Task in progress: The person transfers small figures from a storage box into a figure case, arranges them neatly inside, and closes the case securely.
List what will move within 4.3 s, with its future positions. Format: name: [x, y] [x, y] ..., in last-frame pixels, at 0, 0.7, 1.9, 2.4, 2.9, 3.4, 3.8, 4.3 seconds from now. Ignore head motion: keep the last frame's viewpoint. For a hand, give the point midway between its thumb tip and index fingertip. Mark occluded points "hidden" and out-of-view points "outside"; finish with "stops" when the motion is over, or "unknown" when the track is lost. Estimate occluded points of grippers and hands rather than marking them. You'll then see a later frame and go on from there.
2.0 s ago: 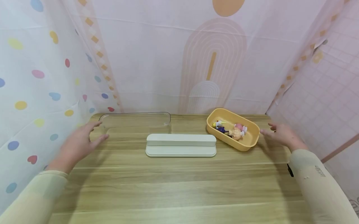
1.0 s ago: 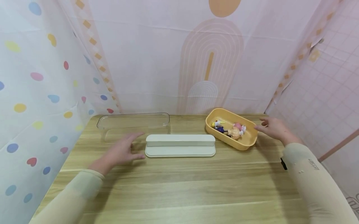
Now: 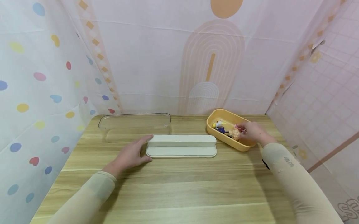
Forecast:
orange-haired doll figure: [235, 133] [236, 134] [235, 134] [233, 133] [234, 131] [236, 125] [229, 118] [212, 119]
right hand: [228, 132] [229, 134] [227, 130] [224, 125] [222, 130] [228, 124] [222, 119] [205, 119]

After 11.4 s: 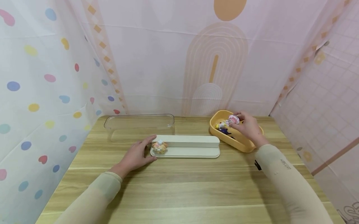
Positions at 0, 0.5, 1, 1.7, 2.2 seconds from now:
pink and white figure: [233, 120] [205, 129] [178, 146] stops
right hand: [223, 120] [195, 129] [167, 146] [164, 147] [177, 131]

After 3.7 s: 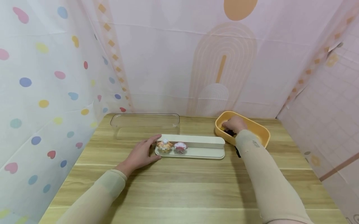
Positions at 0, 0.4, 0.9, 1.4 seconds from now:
white and yellow figure: hidden [231, 118] [212, 128] [196, 144]
right hand: [217, 127] [219, 118] [201, 126] [186, 144]

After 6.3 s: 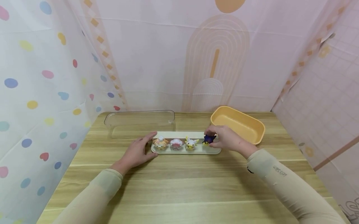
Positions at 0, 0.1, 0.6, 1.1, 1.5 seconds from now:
right hand: [199, 140] [197, 143] [194, 143] [198, 134] [223, 126]

